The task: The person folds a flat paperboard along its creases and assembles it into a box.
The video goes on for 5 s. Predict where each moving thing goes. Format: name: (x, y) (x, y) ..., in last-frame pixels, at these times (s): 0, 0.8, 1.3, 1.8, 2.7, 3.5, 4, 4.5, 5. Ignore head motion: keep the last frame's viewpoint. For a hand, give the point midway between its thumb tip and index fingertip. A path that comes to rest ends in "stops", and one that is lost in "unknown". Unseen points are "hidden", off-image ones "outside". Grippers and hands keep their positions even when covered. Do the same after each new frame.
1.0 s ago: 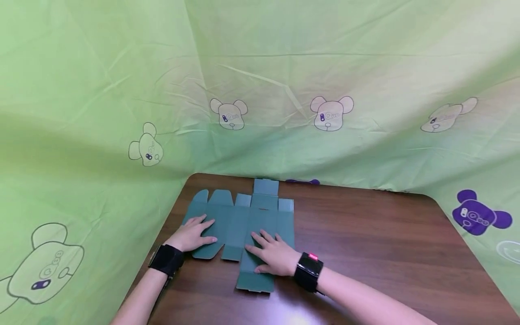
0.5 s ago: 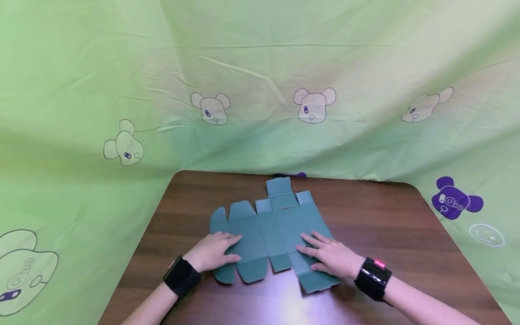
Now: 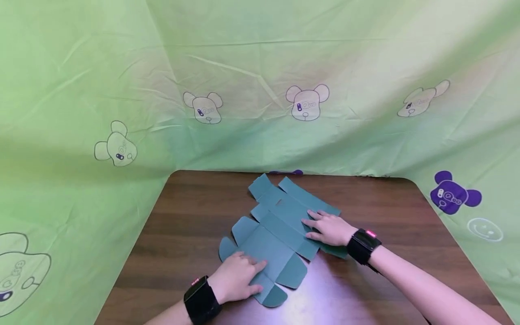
teal paperboard box: (279, 235) (285, 231) (284, 231) (283, 230) (286, 227) stops
left hand: (266, 283) (270, 243) (261, 236) (263, 239) (272, 245) (274, 239) (271, 239) (257, 209) (272, 210)
right hand: (307, 231) (289, 221) (296, 215) (285, 187) (292, 174) (290, 184) (289, 197) (288, 202) (288, 204)

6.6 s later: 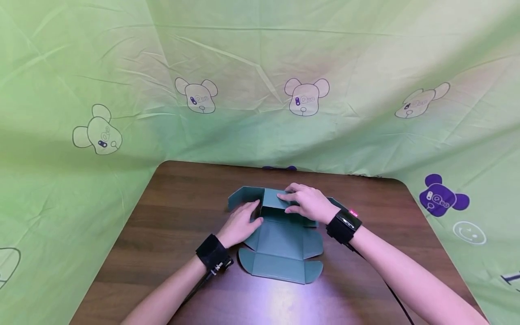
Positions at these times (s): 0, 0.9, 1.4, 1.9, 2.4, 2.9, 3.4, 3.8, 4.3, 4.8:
left hand: (261, 210) (240, 210) (245, 220) (246, 220) (261, 211) (265, 205) (273, 202) (271, 200) (266, 197) (265, 195)

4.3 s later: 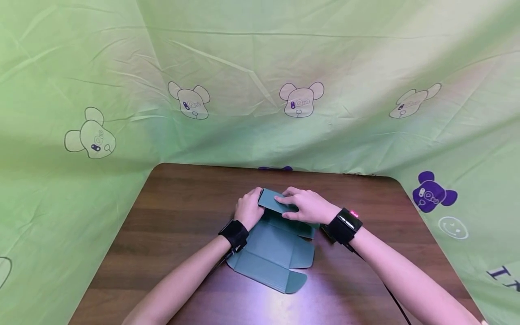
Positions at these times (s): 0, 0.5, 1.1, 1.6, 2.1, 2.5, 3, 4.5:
teal paperboard box: (276, 233) (273, 234) (274, 236) (272, 236) (272, 235) (274, 225) (272, 220) (273, 219)
left hand: (263, 199) (262, 198) (264, 199) (263, 200) (264, 199) (265, 194) (258, 190) (258, 189)
right hand: (280, 209) (277, 209) (278, 212) (277, 211) (277, 210) (275, 201) (292, 194) (295, 200)

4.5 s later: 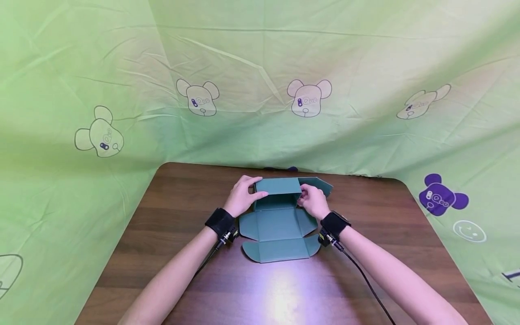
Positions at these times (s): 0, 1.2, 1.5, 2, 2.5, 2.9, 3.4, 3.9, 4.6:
left hand: (264, 186) (264, 186) (263, 185) (263, 185) (264, 185) (266, 186) (268, 191) (269, 190) (299, 184)
right hand: (301, 198) (315, 209) (314, 207) (304, 193) (301, 187) (294, 184) (296, 182) (295, 187) (294, 185)

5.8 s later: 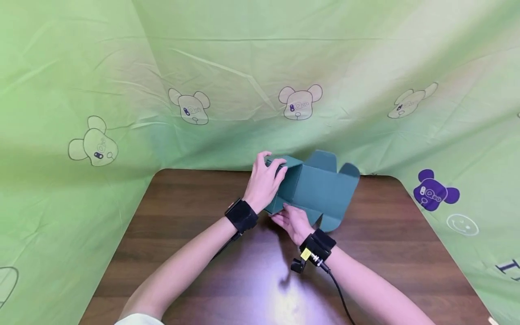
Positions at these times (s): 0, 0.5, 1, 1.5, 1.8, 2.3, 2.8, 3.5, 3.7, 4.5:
teal paperboard box: (304, 188) (286, 180) (276, 191) (276, 192) (278, 193) (278, 194) (278, 197) (275, 200) (276, 203) (275, 209)
left hand: (285, 164) (259, 188) (252, 206) (241, 183) (242, 174) (254, 181) (259, 180) (257, 189) (258, 196) (265, 220)
right hand: (283, 207) (303, 197) (299, 207) (320, 181) (320, 181) (311, 184) (305, 183) (302, 190) (300, 196) (290, 226)

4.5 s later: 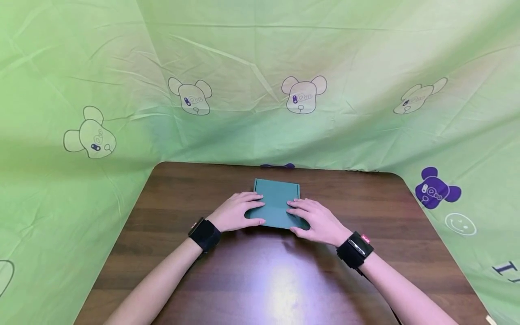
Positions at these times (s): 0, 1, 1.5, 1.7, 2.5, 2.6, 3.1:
left hand: (265, 214) (254, 205) (254, 180) (254, 182) (259, 189) (259, 189) unknown
right hand: (290, 221) (307, 214) (312, 192) (316, 190) (309, 194) (309, 194) unknown

